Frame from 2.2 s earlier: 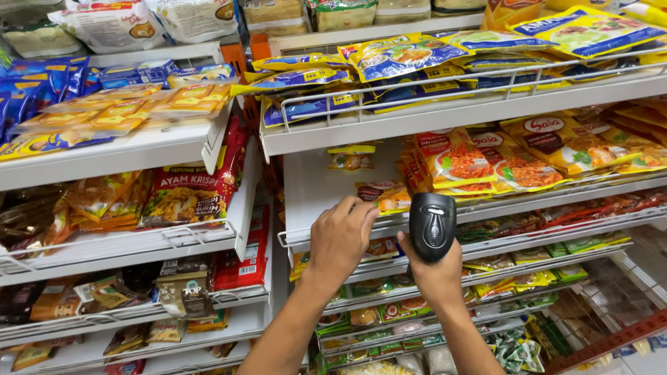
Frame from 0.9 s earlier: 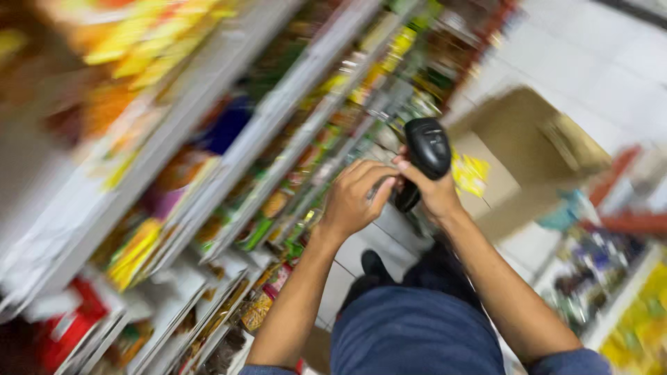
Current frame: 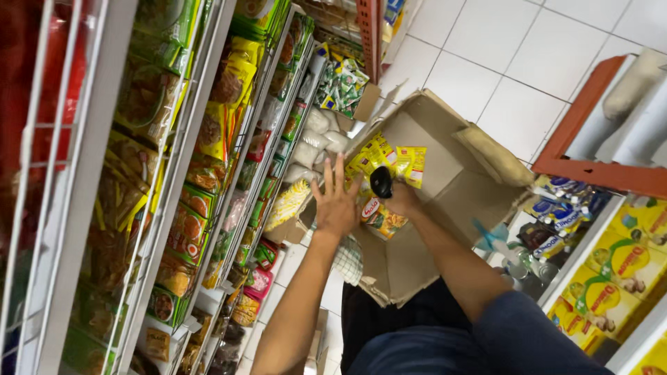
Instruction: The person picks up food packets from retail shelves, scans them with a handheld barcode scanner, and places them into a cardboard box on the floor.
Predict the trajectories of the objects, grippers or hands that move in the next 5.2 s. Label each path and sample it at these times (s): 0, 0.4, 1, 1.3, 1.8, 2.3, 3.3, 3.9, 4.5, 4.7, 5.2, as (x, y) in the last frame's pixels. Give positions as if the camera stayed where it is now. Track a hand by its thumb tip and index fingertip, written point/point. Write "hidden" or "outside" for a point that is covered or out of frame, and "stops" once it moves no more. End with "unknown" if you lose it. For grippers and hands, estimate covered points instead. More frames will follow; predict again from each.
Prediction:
black handheld barcode scanner: (381, 182) (369, 180) (397, 177) (416, 237) (395, 264) (341, 304) (341, 310) (340, 248) (328, 326) (308, 340) (333, 366)
green and white checked cloth: (347, 260) (347, 260) (347, 260) (347, 260) (347, 260) (347, 260) (347, 260) (321, 259) (317, 335) (286, 339) outside
yellow Sasa seasoning flour packet: (382, 217) (380, 217) (380, 207) (371, 223) (331, 293) (299, 322) (302, 331) (280, 305) (294, 318) (272, 314) (290, 337)
left hand: (360, 204)/(359, 173) (362, 202)/(358, 169) (369, 198)/(366, 171) (339, 209)/(344, 190) (303, 267)/(309, 269) (265, 291)/(274, 288) (294, 320)/(307, 309) (277, 307)/(281, 291) (297, 324)/(314, 305) (276, 326)/(296, 303) (271, 315)/(285, 294)
right hand: (379, 199)/(383, 189) (369, 192)/(376, 169) (388, 192)/(386, 191) (410, 266)/(401, 235) (371, 289)/(369, 262) (319, 327)/(324, 295) (320, 329)/(326, 308) (350, 268)/(351, 250) (307, 344)/(318, 329) (297, 358)/(304, 341) outside/(316, 348)

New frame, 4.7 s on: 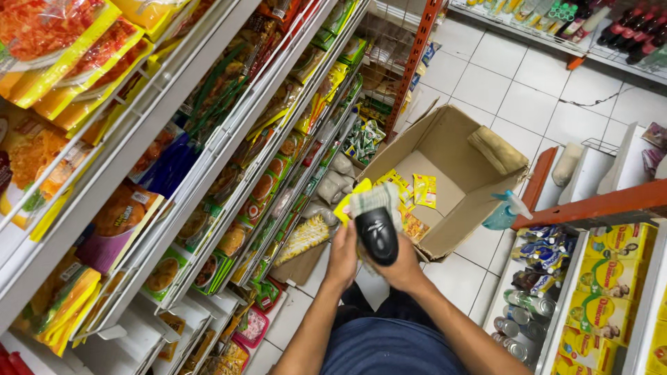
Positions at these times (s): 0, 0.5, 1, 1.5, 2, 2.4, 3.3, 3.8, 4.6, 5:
black handheld barcode scanner: (377, 235) (413, 228) (395, 234) (429, 219) (401, 190) (392, 205) (383, 254) (385, 254) (337, 205) (226, 177)
green and white checked cloth: (375, 203) (381, 242) (380, 265) (396, 247) (377, 212) (371, 209) (393, 214) stops
yellow Sasa seasoning flour packet: (351, 205) (360, 237) (357, 251) (366, 244) (339, 225) (340, 219) (335, 199) (337, 205) (278, 210) (145, 194)
left hand: (350, 221)/(364, 213) (342, 218)/(354, 207) (358, 226)/(365, 226) (352, 220)/(367, 219) (319, 217)/(326, 209) (332, 213)/(329, 203) (334, 218)/(325, 200) (338, 227)/(330, 210) (250, 259)/(235, 242) (93, 296)/(32, 297)
right hand: (365, 252)/(371, 240) (389, 251)/(397, 218) (379, 251)/(383, 232) (408, 231)/(416, 226) (398, 202)/(403, 187) (396, 218)/(394, 203) (373, 279)/(374, 257) (367, 271)/(374, 242) (309, 243)/(304, 213) (193, 225)/(192, 204)

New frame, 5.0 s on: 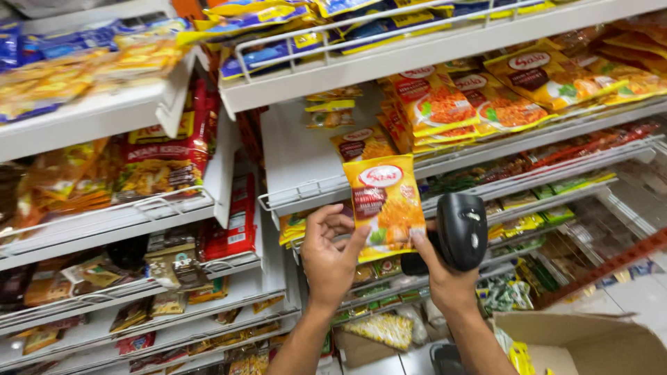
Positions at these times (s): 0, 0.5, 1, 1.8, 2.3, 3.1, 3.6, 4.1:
black handheld barcode scanner: (461, 231) (434, 183) (412, 182) (573, 340) outside outside outside outside
yellow Sasa seasoning flour packet: (385, 206) (368, 167) (358, 160) stops
left hand: (366, 230)/(344, 209) (353, 203)/(354, 186) (365, 193)/(358, 175) (537, 335)/(539, 326) outside outside stops
right hand: (417, 241)/(425, 229) (398, 194)/(406, 180) (386, 193)/(408, 181) (540, 335)/(546, 327) outside outside outside outside

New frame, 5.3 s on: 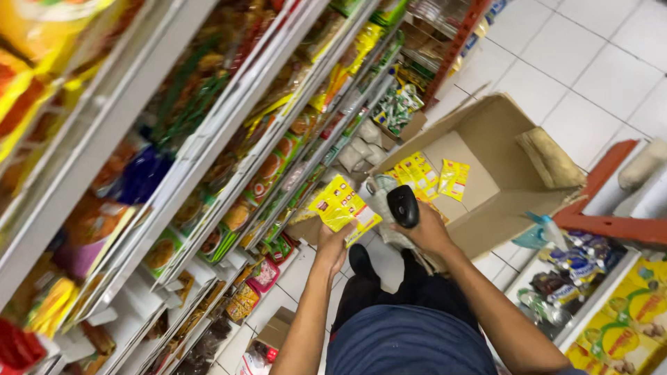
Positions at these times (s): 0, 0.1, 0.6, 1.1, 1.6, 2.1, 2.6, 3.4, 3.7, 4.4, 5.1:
black handheld barcode scanner: (403, 206) (395, 208) (382, 240) (336, 277) (403, 253) (372, 263) (368, 274) (403, 267) (458, 238) (395, 227) (411, 245)
green and white checked cloth: (386, 210) (377, 214) (355, 238) (326, 256) (353, 295) (337, 314) (333, 299) (365, 313) (384, 278) (376, 224) (343, 279)
yellow Sasa seasoning flour packet: (345, 209) (335, 216) (328, 236) (289, 258) (310, 282) (328, 278) (326, 283) (345, 274) (341, 247) (343, 227) (336, 245)
left hand: (353, 222)/(349, 207) (351, 232)/(346, 213) (332, 232)/(346, 221) (293, 250)/(301, 220) (303, 259)/(318, 240) (321, 247)/(342, 233) (318, 255)/(345, 235) (338, 254)/(345, 241) (328, 235)/(338, 227) (339, 234)/(335, 217) (347, 262)/(339, 233)
right hand: (394, 225)/(403, 201) (390, 225)/(396, 205) (363, 264)/(378, 239) (316, 295)/(327, 277) (377, 275)/(377, 245) (349, 286)/(358, 255) (347, 296)/(356, 266) (379, 278)/(390, 262) (434, 243)/(450, 238) (390, 247)/(401, 227) (376, 258)/(389, 243)

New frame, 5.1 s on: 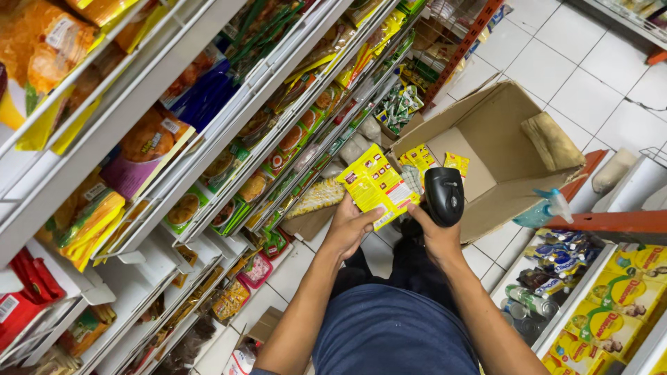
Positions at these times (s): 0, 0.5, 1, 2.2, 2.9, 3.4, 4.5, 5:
black handheld barcode scanner: (444, 196) (413, 231) (419, 226) (316, 151) (154, 66) (125, 95) (411, 120) (485, 185)
yellow Sasa seasoning flour packet: (378, 186) (370, 179) (372, 177) (249, 177) (42, 88) (19, 70) (19, 70) hidden
left hand: (382, 210)/(373, 185) (375, 200)/(366, 179) (382, 213)/(366, 179) (228, 247)/(190, 229) (40, 208)/outside (44, 176)/outside (360, 158)/(360, 147) (437, 189)/(431, 188)
right hand: (409, 209)/(422, 196) (399, 253)/(405, 236) (400, 242)/(409, 232) (290, 195)/(284, 159) (99, 123)/(90, 69) (91, 134)/(103, 104) (378, 136)/(381, 119) (469, 189)/(467, 190)

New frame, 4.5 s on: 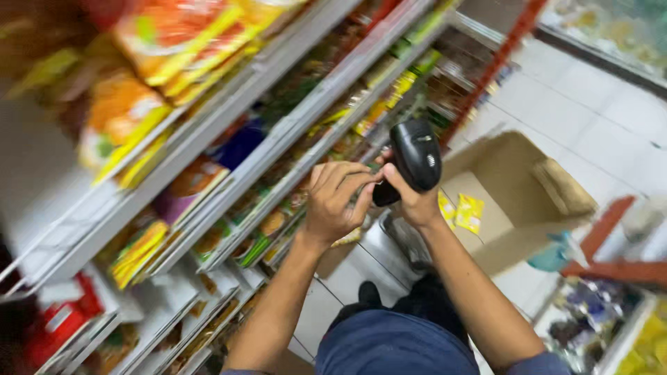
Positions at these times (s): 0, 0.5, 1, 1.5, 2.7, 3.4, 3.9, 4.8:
black handheld barcode scanner: (415, 156) (493, 215) (423, 226) (422, 224) (448, 230) (435, 240) (458, 252) (537, 262)
green and white checked cloth: (435, 225) (435, 225) (435, 225) (435, 225) (433, 245) (425, 249) (458, 238) (510, 264)
yellow Sasa seasoning flour packet: (447, 233) (447, 233) (447, 233) (442, 226) (427, 216) (420, 217) (467, 221) (538, 273)
left hand: (371, 188)/(371, 179) (446, 219)/(440, 218) (451, 204)/(442, 206) (449, 198)/(441, 202) (390, 219)/(399, 221) (411, 230)/(421, 235) (432, 238)/(441, 244) (478, 236)/(489, 234)
right hand: (387, 170)/(389, 156) (477, 219)/(476, 220) (422, 241)/(419, 236) (419, 238)/(429, 216) (433, 248)/(445, 234) (415, 252)/(426, 242) (436, 255)/(447, 249) (515, 279)/(521, 250)

